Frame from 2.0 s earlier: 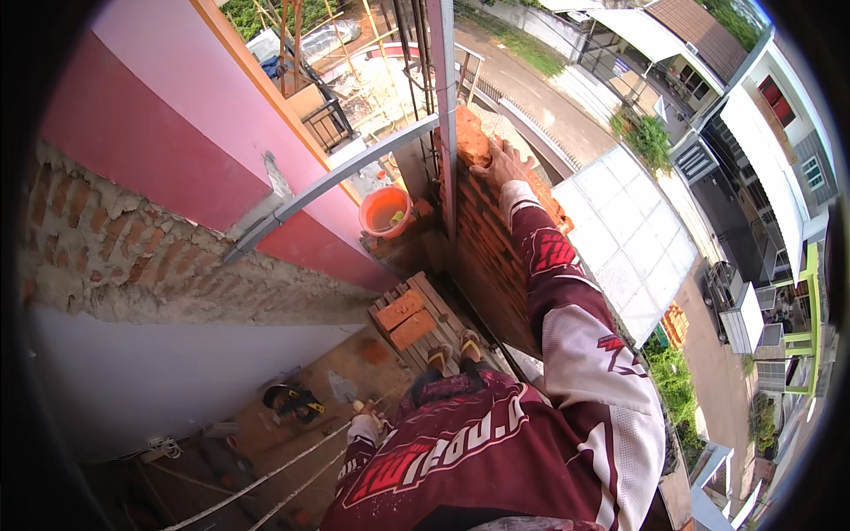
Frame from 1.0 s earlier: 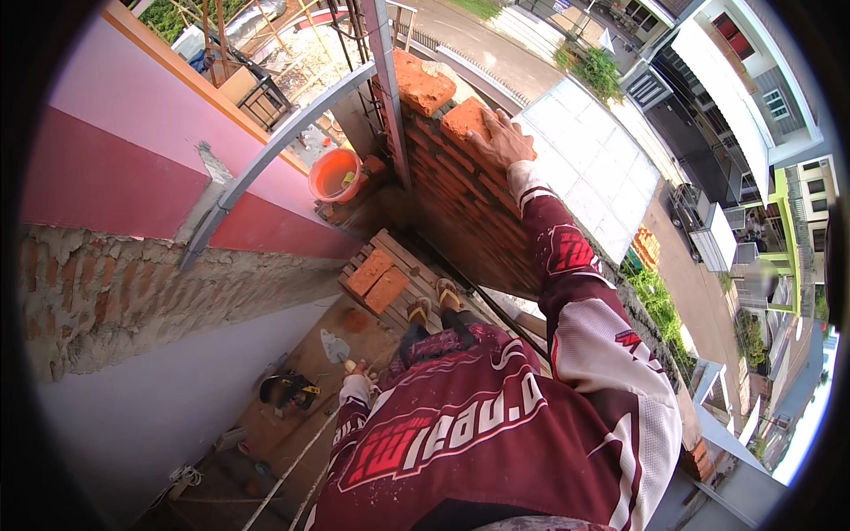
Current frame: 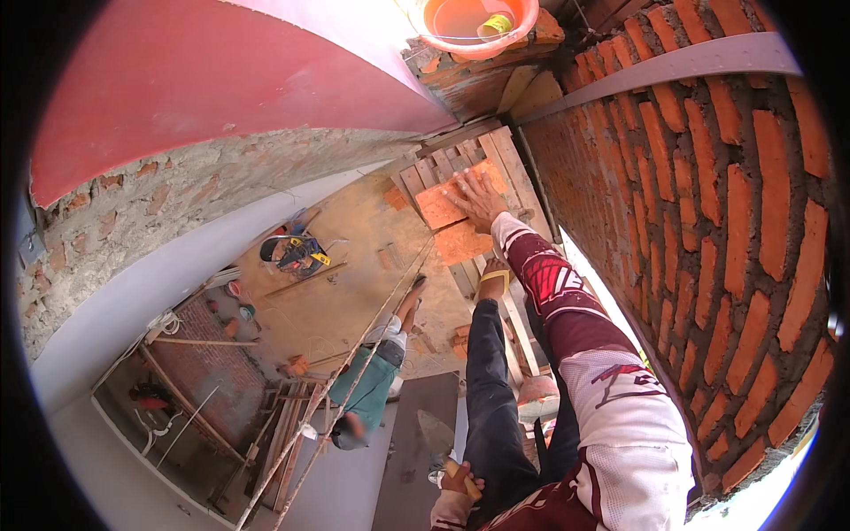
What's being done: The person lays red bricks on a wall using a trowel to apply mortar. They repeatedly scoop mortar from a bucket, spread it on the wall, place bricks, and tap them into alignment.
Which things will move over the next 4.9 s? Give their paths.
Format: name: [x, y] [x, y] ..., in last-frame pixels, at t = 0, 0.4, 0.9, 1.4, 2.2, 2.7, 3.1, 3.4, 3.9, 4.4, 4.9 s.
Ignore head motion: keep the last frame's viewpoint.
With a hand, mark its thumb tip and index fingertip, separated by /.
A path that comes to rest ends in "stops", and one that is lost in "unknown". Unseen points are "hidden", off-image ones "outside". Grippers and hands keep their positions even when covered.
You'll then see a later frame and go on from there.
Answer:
steel trowel with wooden handle: [444, 449] [452, 450] [437, 422] [362, 326] [402, 361] [398, 369] [417, 345] [402, 350] [431, 399] [453, 441] [450, 449]
red clay brick: [454, 196] [457, 196] [509, 245] [714, 510] hidden hidden hidden hidden hidden hidden hidden
red clay brick: [462, 242] [462, 242] [462, 242] [462, 242] [462, 242] [462, 242] [462, 242] [462, 242] [462, 242] [474, 232] [490, 270]
left hand: [467, 462]/[463, 467] [479, 467]/[475, 472] [457, 434]/[455, 437] [381, 333]/[381, 338] [426, 370]/[424, 379] [424, 376]/[421, 382] [437, 361]/[434, 367] [427, 359]/[420, 355] [451, 417]/[445, 418] [480, 462]/[475, 465] [470, 451]/[465, 454]
right hand: [475, 227]/[445, 190] [483, 218]/[446, 186] [529, 257]/[515, 233] outside/[736, 473] unknown

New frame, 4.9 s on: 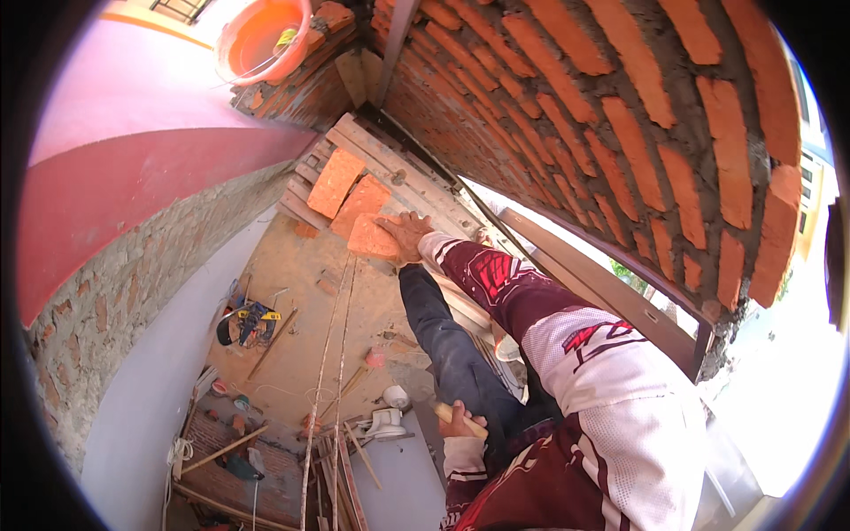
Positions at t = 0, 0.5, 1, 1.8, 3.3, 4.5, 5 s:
steel trowel with wooden handle: [440, 409] [348, 313] [317, 317] [338, 330] [343, 300] [673, 307] [690, 303]
red clay brick: [381, 238] [652, 340] [743, 305] [743, 279] [743, 281] [752, 308] [752, 308]
left hand: [458, 401]/[457, 406] [369, 306]/[372, 319] [338, 305]/[343, 314] [367, 325]/[369, 329] [375, 295]/[371, 301] [647, 313]/[659, 278] [692, 184]/[736, 97]
right hand: [399, 261]/[379, 220] [638, 389]/[671, 327] [724, 342]/[754, 306] [725, 315]/[755, 278] [725, 317]/[752, 272] [653, 351]/[659, 329] [672, 341]/[678, 324]

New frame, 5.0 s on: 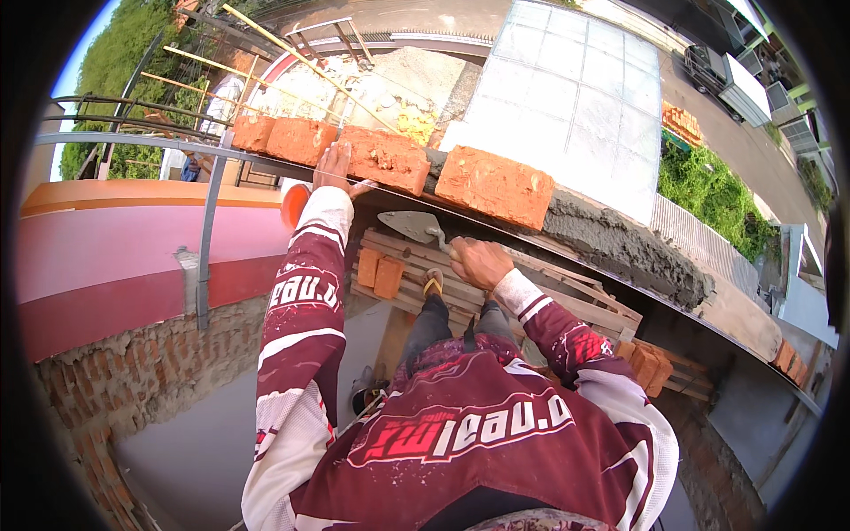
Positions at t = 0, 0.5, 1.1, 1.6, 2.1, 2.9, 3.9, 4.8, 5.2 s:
steel trowel with wooden handle: [422, 231] [420, 235] [418, 225] [426, 252] [422, 224] [423, 238] outside [436, 48] [402, 63]
left hand: [369, 186]/[344, 141] [366, 183]/[344, 146] [367, 183]/[344, 147] [373, 184]/[327, 158] [368, 179]/[333, 175] [368, 175]/[336, 172] [360, 177]/[351, 160] [360, 177]/[356, 164] [359, 178]/[349, 161]
right hand: [456, 263]/[462, 249] [453, 258]/[459, 249] [448, 251]/[456, 238] [452, 279]/[463, 272] [450, 255]/[460, 241] [449, 269]/[461, 257] [443, 32]/[463, 25] [405, 79]/[429, 76] [381, 108]/[395, 100]

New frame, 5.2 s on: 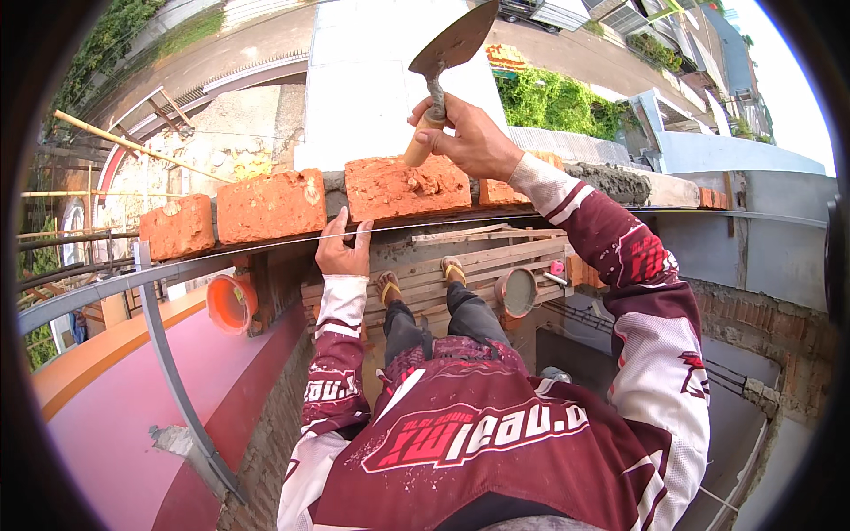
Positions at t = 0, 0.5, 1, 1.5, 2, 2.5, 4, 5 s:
steel trowel with wooden handle: [438, 73] [549, 63] [558, 69] [626, 93] [265, 83] [416, 39] [524, 318] [534, 299]
left hand: [370, 223]/[344, 209] [494, 211]/[483, 153] [495, 209]/[479, 152] [502, 216]/[489, 165] [394, 322]/[385, 319] [356, 353]/[350, 353] [444, 287]/[435, 285] [395, 295]/[386, 293]
right hand: [423, 128]/[426, 116] [519, 90]/[526, 87] [526, 98]/[534, 95] [571, 111]/[565, 94] [253, 150]/[255, 124] [405, 50]/[403, 21] [521, 330]/[521, 333] [522, 290]/[521, 295]

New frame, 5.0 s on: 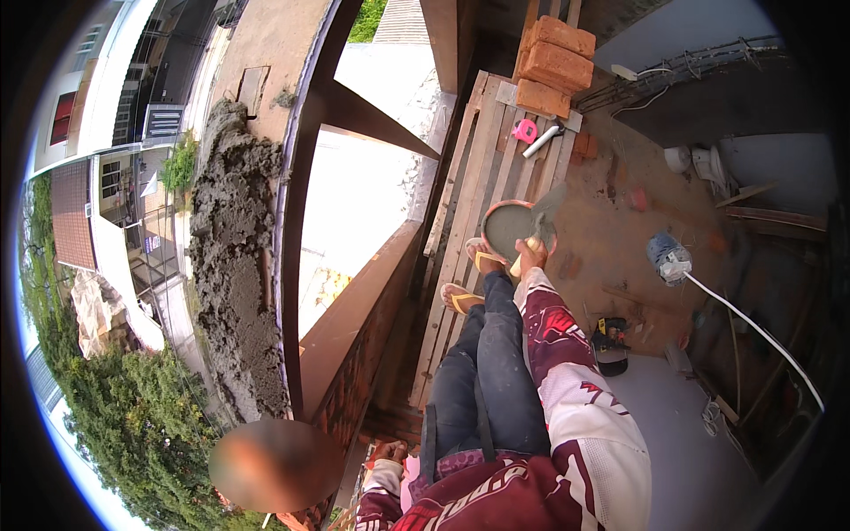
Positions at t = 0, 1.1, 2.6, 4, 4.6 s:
steel trowel with wooden handle: [541, 223] [504, 171] [553, 182] [580, 198] [527, 200]
left hand: [402, 444]/[400, 442] [466, 414]/[466, 422] [457, 404]/[451, 399] [479, 398]/[458, 383] [478, 398]/[460, 382]
right hand: [516, 240]/[524, 238] [497, 203]/[505, 183] [539, 195]/[543, 199] [579, 219]/[589, 216] [537, 214]/[545, 214]

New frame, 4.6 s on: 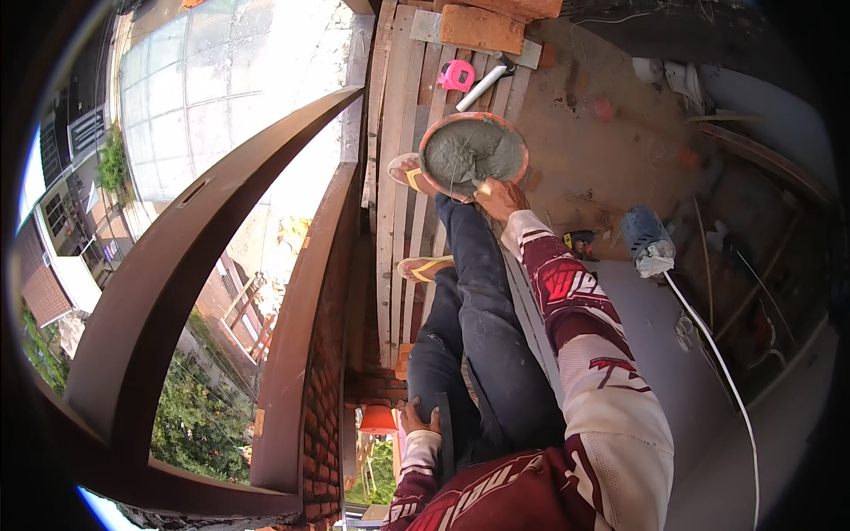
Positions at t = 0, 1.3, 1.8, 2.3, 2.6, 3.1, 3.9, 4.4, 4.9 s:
steel trowel with wooden handle: [467, 174] [489, 174] [497, 174] [471, 168] [487, 169] [502, 158] [494, 159] [498, 172] [503, 156]
right hand: [481, 195]/[492, 189] [517, 195]/[526, 181] [513, 179]/[524, 175] [475, 182]/[488, 184] [502, 190]/[508, 186] [511, 177]/[517, 169] [506, 176]/[510, 170] [515, 194]/[518, 184] [511, 185]/[520, 177]

